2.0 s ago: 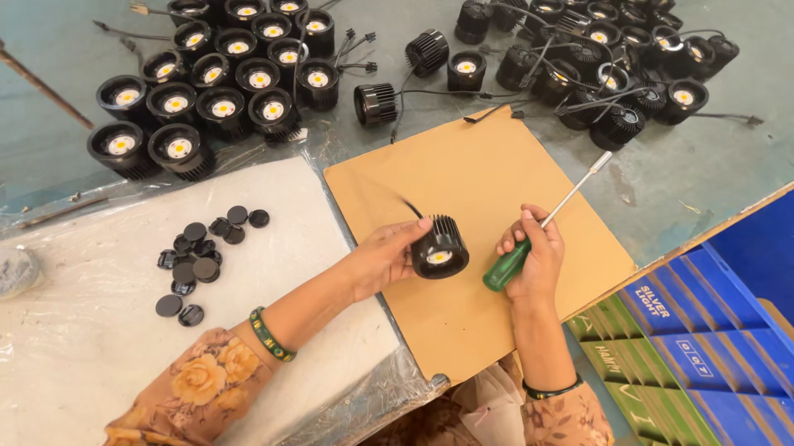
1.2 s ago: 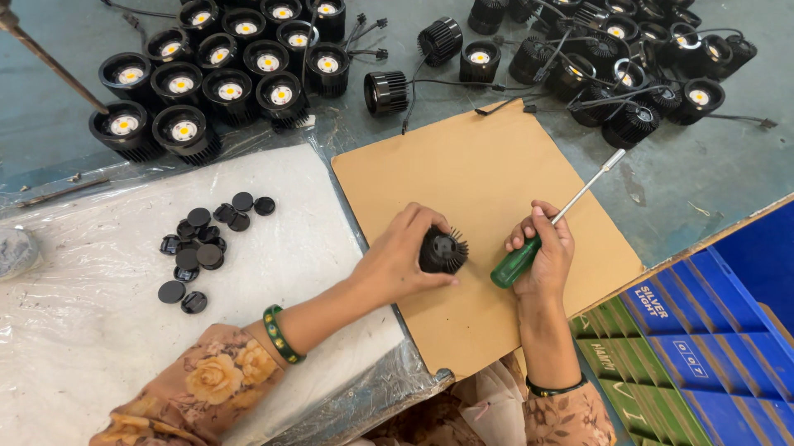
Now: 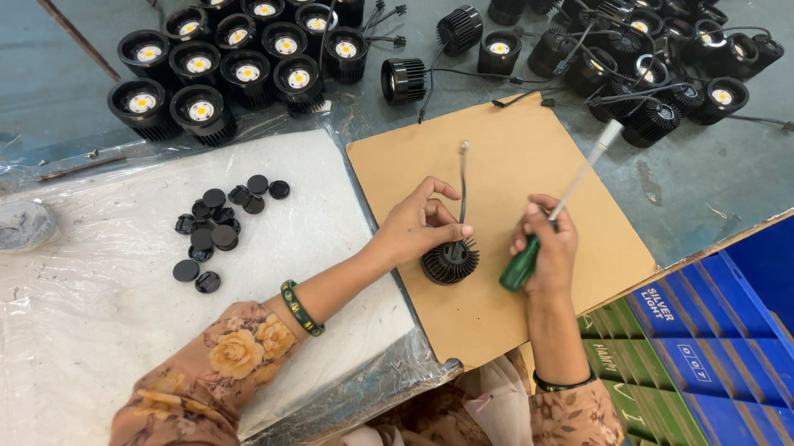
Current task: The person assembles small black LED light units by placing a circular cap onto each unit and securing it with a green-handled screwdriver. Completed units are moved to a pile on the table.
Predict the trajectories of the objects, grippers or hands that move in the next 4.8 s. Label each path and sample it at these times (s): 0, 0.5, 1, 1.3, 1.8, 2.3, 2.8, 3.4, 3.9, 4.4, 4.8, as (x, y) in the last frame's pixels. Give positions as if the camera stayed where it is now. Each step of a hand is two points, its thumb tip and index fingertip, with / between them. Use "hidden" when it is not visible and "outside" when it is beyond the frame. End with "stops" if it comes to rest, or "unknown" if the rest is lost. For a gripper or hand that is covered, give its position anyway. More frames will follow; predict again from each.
green-handled screwdriver: (556, 213) (490, 201) (489, 201) (487, 201) (488, 201) (488, 201) (481, 202) (472, 203) stops
round black cap: (257, 185) (257, 185) (257, 185) (257, 185) (257, 200) (256, 202) (448, 247) (461, 252) stops
left hand: (467, 232)/(453, 203) (469, 232)/(458, 226) (260, 176)/(258, 159) (269, 178)/(272, 172) (246, 210)/(269, 199) (247, 212)/(264, 198) (439, 260)/(447, 234) (447, 267)/(448, 246) (448, 267)/(448, 244) (450, 263)/(447, 243) (449, 260)/(447, 242)
right hand: (528, 208)/(530, 200) (470, 209)/(469, 214) (467, 209)/(469, 213) (464, 209)/(464, 212) (464, 209)/(464, 213) (463, 208)/(464, 214) (457, 211)/(457, 215) (452, 212)/(450, 221) stops

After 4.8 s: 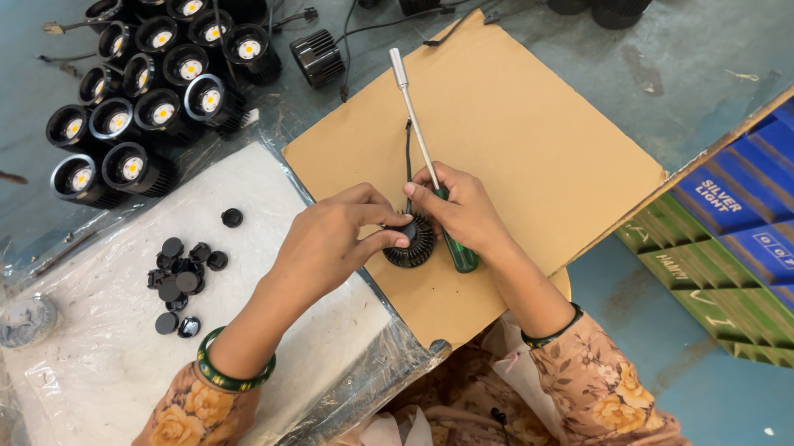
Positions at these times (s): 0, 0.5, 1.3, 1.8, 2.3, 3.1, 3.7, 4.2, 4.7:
green-handled screwdriver: (431, 166) (425, 168) (436, 166) (600, 199) (603, 232) (615, 222) (605, 201) (669, 226) (587, 213)
round black cap: (404, 230) (404, 233) (405, 233) (425, 234) (428, 235) (426, 234) (432, 241) (430, 246) (427, 249)
left hand: (405, 242)/(403, 222) (403, 247)/(404, 222) (407, 251)/(404, 227) (419, 253)/(423, 225) (421, 250)/(424, 225) (422, 250)/(423, 226) (422, 255)/(429, 226) (421, 274)/(431, 231) (412, 264)/(427, 238)
right hand: (409, 187)/(414, 193) (405, 189)/(412, 196) (424, 185)/(422, 192) (652, 224)/(525, 213) (601, 238)/(539, 220) (651, 216)/(574, 213) (568, 198)/(538, 235) (770, 250)/(643, 272) (558, 214)/(526, 257)

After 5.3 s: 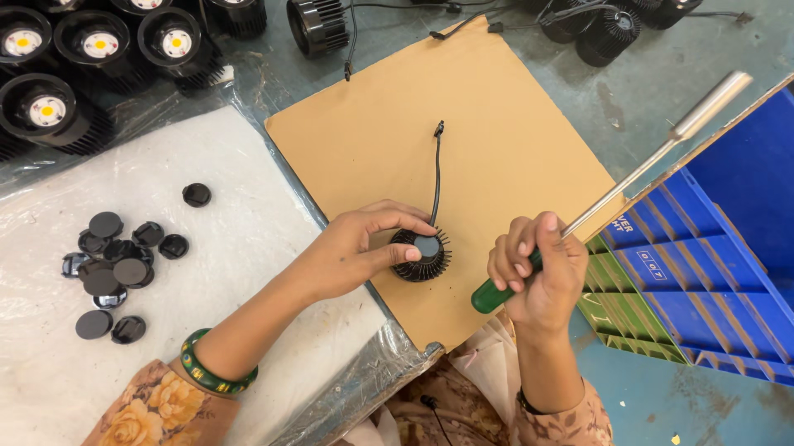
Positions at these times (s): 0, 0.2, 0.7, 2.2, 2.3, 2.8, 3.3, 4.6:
green-handled screwdriver: (592, 211) (575, 212) (578, 227) (637, 277) (552, 252) (543, 182) (592, 244) (531, 168)
black LED light unit with cable: (421, 254) (419, 253) (417, 255) (422, 250) (422, 249) (438, 239) (437, 239) (424, 220)
round black cap: (427, 247) (427, 248) (429, 250) (432, 248) (433, 247) (447, 233) (451, 237) hidden
left hand: (417, 257)/(429, 236) (420, 262)/(429, 235) (420, 266)/(432, 236) (413, 287)/(438, 210) (415, 294)/(448, 218) (443, 275)/(440, 204) (436, 274)/(434, 215) (420, 211)/(407, 186)
right hand: (558, 218)/(531, 253) (539, 228)/(516, 260) (630, 239)/(557, 252) (614, 277)/(576, 303) (512, 272)/(508, 302) (537, 192)/(525, 230) (566, 217)/(520, 235) (526, 152)/(517, 178)

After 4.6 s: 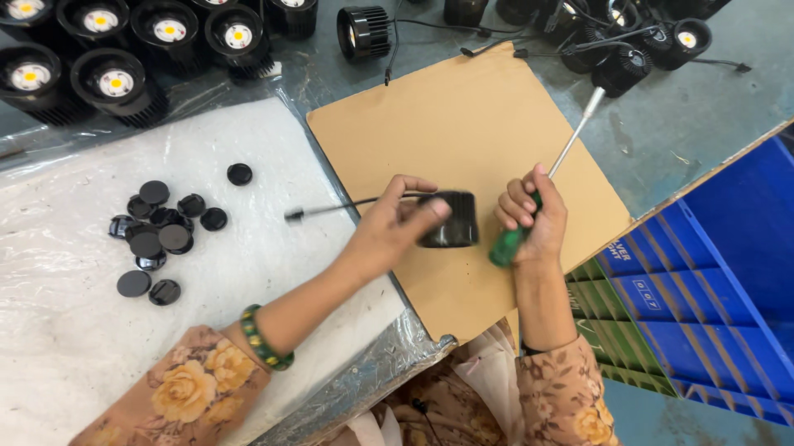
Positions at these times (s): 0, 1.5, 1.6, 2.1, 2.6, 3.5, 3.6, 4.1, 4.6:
green-handled screwdriver: (547, 181) (511, 177) (511, 177) (518, 176) (508, 179) (493, 185) (483, 186) (497, 186) (503, 181)
black LED light unit with cable: (447, 219) (454, 186) (453, 185) (459, 200) (457, 218) (453, 221) (450, 221) (453, 213) (326, 85)
left hand: (445, 208)/(431, 187) (442, 185)/(442, 160) (436, 174)/(441, 163) (454, 234)/(450, 174) (460, 207)/(455, 196) (443, 272)/(455, 194) (441, 268)/(449, 195) (430, 248)/(451, 186) (347, 118)/(299, 53)
right hand: (544, 166)/(533, 190) (477, 211)/(478, 183) (478, 212)/(480, 184) (492, 191)/(491, 204) (482, 198)/(483, 208) (457, 206)/(471, 216) (455, 204)/(467, 215) (478, 193)/(473, 203) (484, 186)/(478, 192)

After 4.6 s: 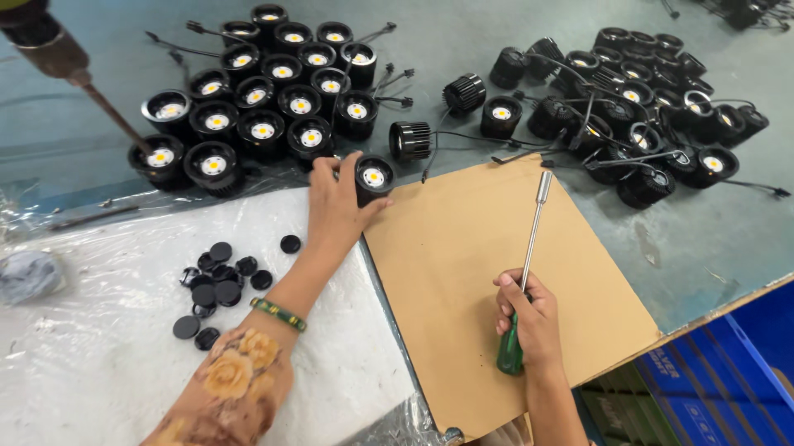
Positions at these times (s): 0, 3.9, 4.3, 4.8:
black LED light unit with cable: (372, 180) (359, 153) stops
black LED light unit with cable: (411, 140) (411, 140) (411, 140) (443, 294)
right hand: (505, 279)/(500, 284) (515, 274)/(508, 271) (493, 274)/(495, 264) (497, 283)/(492, 271)

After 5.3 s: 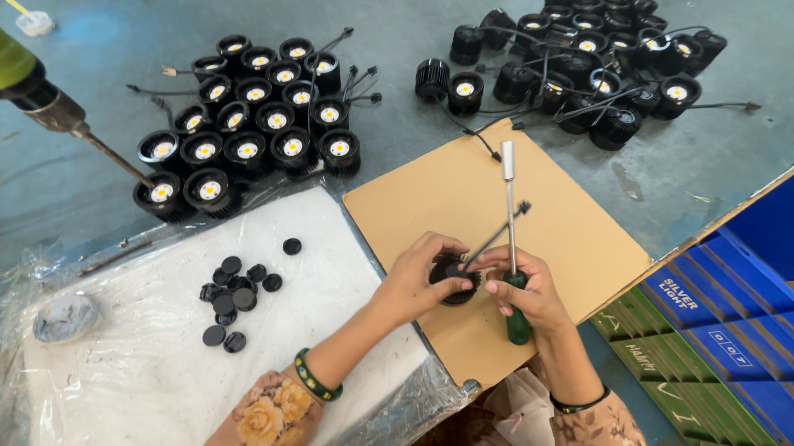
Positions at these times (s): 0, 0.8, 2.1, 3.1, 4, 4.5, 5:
green-handled screwdriver: (512, 248) (508, 236) (453, 231) stops
black LED light unit with cable: (455, 280) (451, 277) (446, 275) (438, 275) (434, 287) (428, 297) (424, 299)
round black cap: (292, 247) (292, 247) (292, 247) (372, 272) (365, 295) (417, 297) (422, 288)
left hand: (469, 286)/(461, 248) (446, 250)/(453, 244) (444, 243)/(445, 236) (369, 283)/(368, 266) (362, 314)/(370, 291) (408, 316)/(419, 290) (416, 307)/(424, 280)
right hand: (489, 283)/(483, 265) (484, 245)/(488, 222) (448, 274)/(437, 227) (438, 305)/(450, 248) (438, 315)/(451, 254) (430, 330)/(441, 266) (426, 329)/(441, 260)

